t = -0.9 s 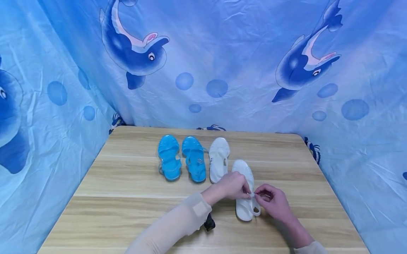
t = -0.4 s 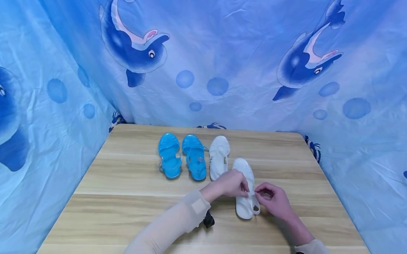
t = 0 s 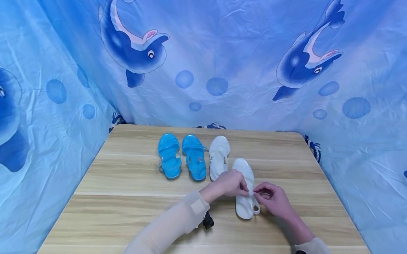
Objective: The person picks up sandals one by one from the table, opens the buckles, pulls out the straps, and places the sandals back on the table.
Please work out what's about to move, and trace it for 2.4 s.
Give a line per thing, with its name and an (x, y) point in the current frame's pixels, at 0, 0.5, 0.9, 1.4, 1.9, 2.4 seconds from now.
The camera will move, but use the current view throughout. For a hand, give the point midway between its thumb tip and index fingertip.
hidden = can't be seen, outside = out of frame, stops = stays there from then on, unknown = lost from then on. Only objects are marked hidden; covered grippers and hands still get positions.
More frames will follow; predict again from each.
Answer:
white sandal: (245, 188) (245, 189) (245, 188) (245, 189) (246, 188) (248, 177)
left hand: (247, 196) (246, 197) (248, 196) (252, 183) (250, 166) (249, 160)
right hand: (252, 195) (253, 195) (253, 195) (253, 195) (244, 205) (243, 193)

